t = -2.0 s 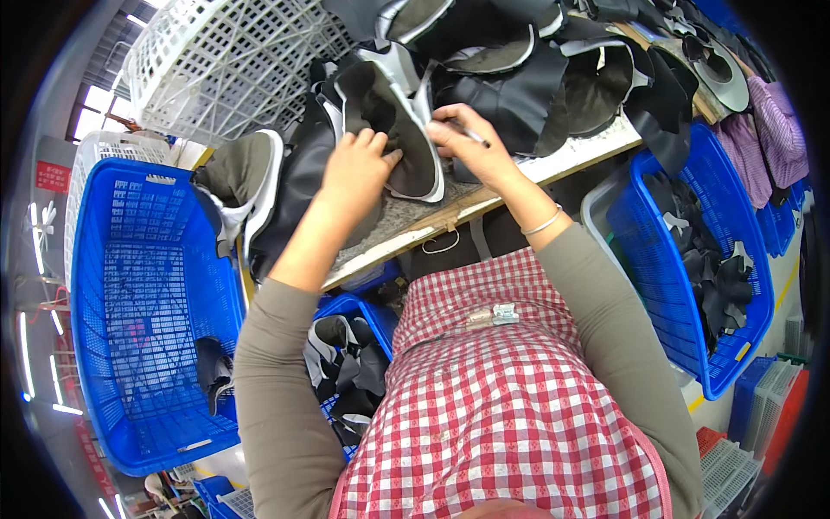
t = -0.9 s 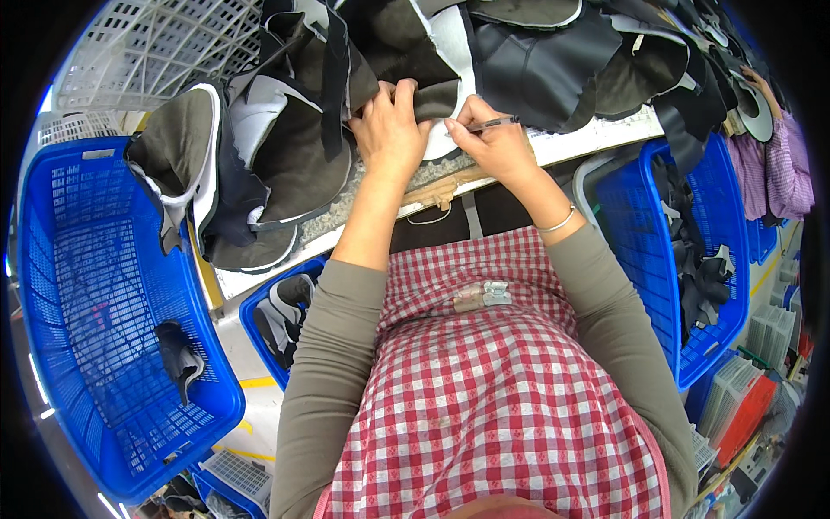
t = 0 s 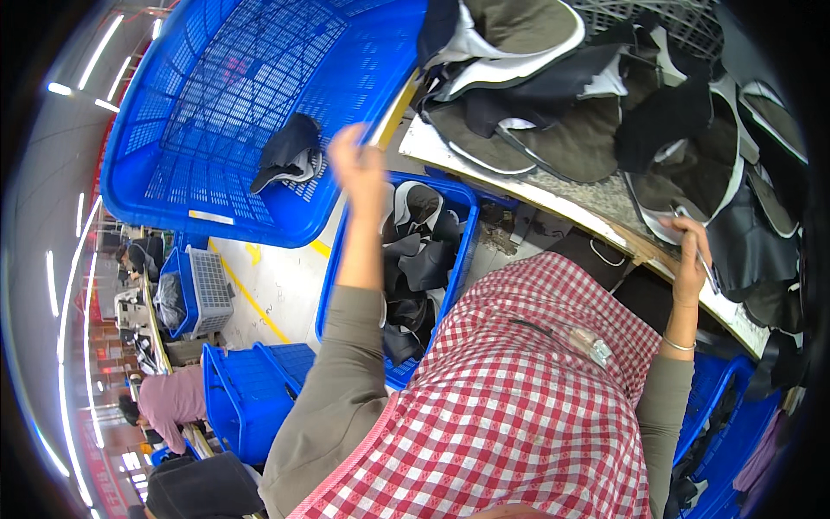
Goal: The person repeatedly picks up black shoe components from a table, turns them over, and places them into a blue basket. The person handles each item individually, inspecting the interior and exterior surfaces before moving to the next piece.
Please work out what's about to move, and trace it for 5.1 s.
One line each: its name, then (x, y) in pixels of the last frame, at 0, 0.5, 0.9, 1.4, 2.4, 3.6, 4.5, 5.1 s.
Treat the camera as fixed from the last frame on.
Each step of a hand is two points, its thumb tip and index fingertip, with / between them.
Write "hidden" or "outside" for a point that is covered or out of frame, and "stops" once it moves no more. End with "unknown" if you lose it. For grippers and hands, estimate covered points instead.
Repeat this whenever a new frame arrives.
silver pen: (700, 257) (685, 280) (674, 254) (651, 175) (634, 209) (710, 302) hidden hidden
black leather shoe upper with olive lining: (289, 152) (289, 138) (371, 27) (622, 72) (595, 99) (610, 97) (599, 112) (584, 163)
left hand: (378, 150)/(364, 130) (294, 133)/(295, 144) (210, 41)/(242, 16) (646, 148)/(658, 126) (582, 160)/(593, 141) (571, 183)/(583, 156) (541, 254)/(564, 224) (578, 108)/(571, 53)
right hand: (688, 229)/(674, 221) (669, 239)/(655, 237) (646, 245)/(658, 206) (632, 144)/(672, 138) (596, 182)/(607, 189) (691, 308)/(687, 305) (685, 230)/(685, 221) (704, 220)/(706, 221)

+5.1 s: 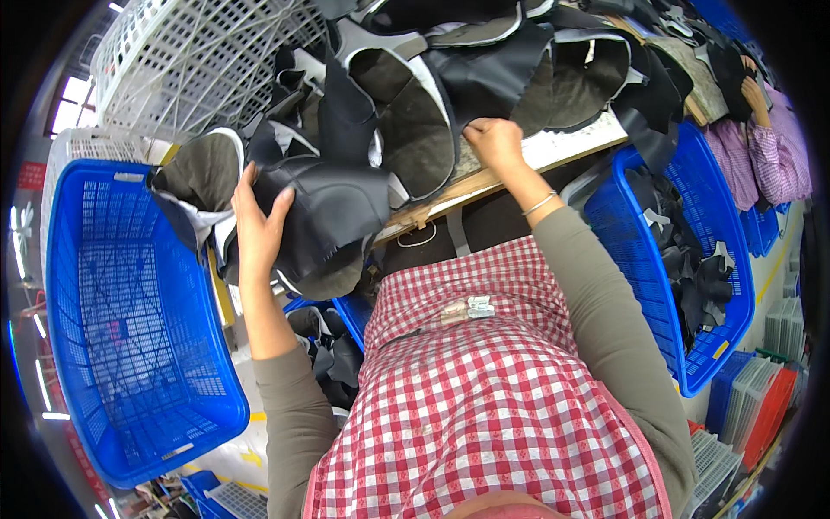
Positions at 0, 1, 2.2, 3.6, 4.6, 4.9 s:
black leather shoe upper with olive lining: (324, 218) (373, 266) (356, 300) (380, 285) (381, 304) (399, 305)
left hand: (286, 193)/(253, 164) (351, 335)/(353, 320) (354, 384)/(359, 374) (354, 371)/(361, 362) (398, 379)/(391, 358) (411, 385)/(399, 368)
right hand: (465, 130)/(469, 127) (448, 257)/(413, 245) (395, 245)/(402, 242) (413, 347)/(367, 314) (426, 336)/(410, 334) (434, 338)/(423, 335)

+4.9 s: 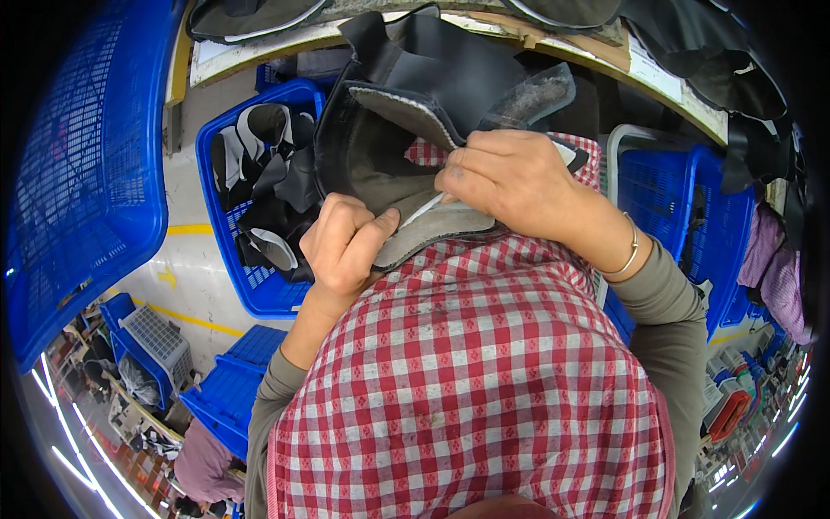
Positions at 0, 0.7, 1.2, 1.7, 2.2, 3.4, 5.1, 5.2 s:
black leather shoe upper with olive lining: (428, 123) (426, 85) outside outside outside outside hidden hidden
left hand: (395, 242)/(392, 212) (357, 185)/(375, 163) outside (435, 3)/outside (385, 2)/outside unknown
right hand: (461, 189)/(451, 179) (445, 163)/(447, 142) outside outside outside outside outside outside

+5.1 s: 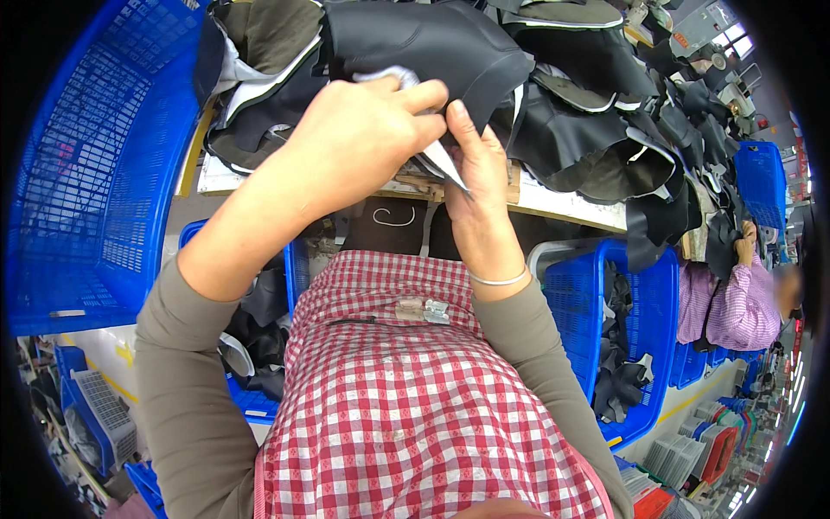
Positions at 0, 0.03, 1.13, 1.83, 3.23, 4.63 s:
black leather shoe upper with olive lining: (434, 65) (426, 65) (400, 231) (431, 252) (410, 270) (421, 285)
left hand: (415, 136)/(433, 119) (410, 139)/(426, 124) (313, 240)/(320, 227) (388, 294)/(393, 267) (390, 281)/(406, 274) (406, 264)/(412, 264)
right hand: (465, 103)/(453, 98) (458, 107)/(448, 102) (447, 276)/(455, 262) (433, 310)/(428, 302) (416, 287)/(432, 289) (430, 294)/(430, 284)

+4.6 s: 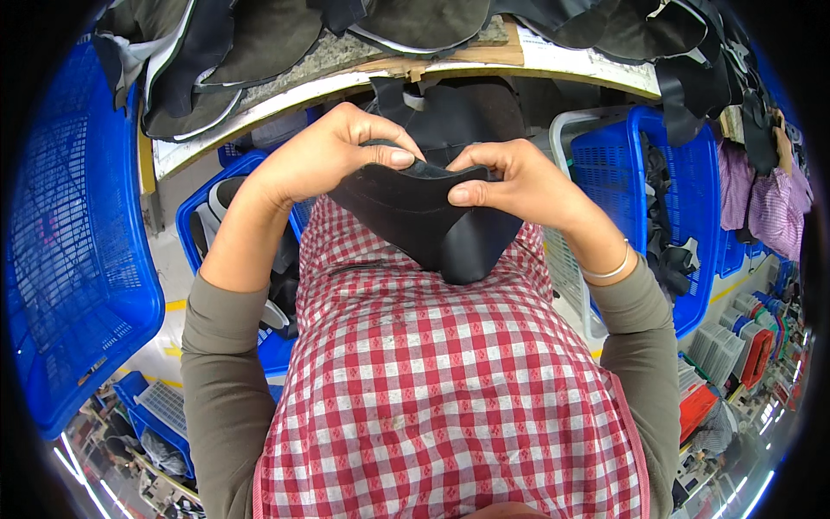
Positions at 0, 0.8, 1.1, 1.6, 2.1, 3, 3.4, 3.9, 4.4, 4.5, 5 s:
black leather shoe upper with olive lining: (434, 188) (429, 193) (432, 188) (423, 187) (429, 193) (363, 203) (327, 241) (412, 179) (401, 194) (396, 194) (381, 187)
left hand: (408, 167)/(417, 164) (407, 173)/(413, 174) (390, 153)/(387, 165) (395, 186)/(379, 168) (405, 169)/(395, 160) (173, 97)/(199, 120) (295, 91)/(313, 87) (403, 220)/(424, 178) (403, 124)/(396, 160) (389, 131)/(392, 159) (409, 138)/(411, 179)
right hand: (449, 197)/(446, 183) (433, 205)/(434, 187) (440, 192)/(443, 181) (418, 188)/(446, 170) (422, 184)/(438, 169) (575, 78)/(542, 80) (413, 168)/(400, 148) (480, 173)/(464, 146) (432, 176)/(441, 148) (429, 184)/(443, 154) (423, 172)/(471, 145)

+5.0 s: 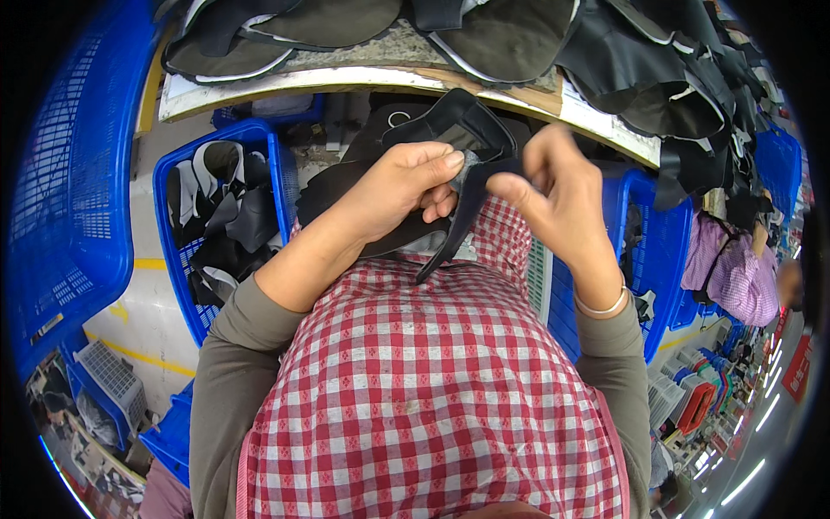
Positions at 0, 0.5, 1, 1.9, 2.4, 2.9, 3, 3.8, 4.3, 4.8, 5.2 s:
black leather shoe upper with olive lining: (421, 188) (435, 196) (441, 199) (438, 212) (415, 196) (435, 179) (420, 173) (451, 201) (441, 193) (450, 180) (442, 179)
left hand: (462, 152)/(450, 188) (471, 154)/(468, 181) (490, 161)/(465, 181) (458, 170)/(457, 189) (365, 126)/(358, 164) (388, 193)/(389, 161) (372, 134)/(368, 132) (393, 234)/(419, 210) (406, 234)/(421, 216) (461, 218)/(467, 207) (422, 217)/(445, 202)
right hand: (469, 186)/(512, 174) (469, 198)/(496, 214) (491, 212)/(514, 211) (500, 213)/(507, 227) (505, 184)/(504, 126) (484, 201)/(490, 177) (493, 231)/(500, 209) (535, 263)/(541, 232) (510, 244)/(502, 209) (517, 229)/(504, 213) (510, 241)/(488, 219)

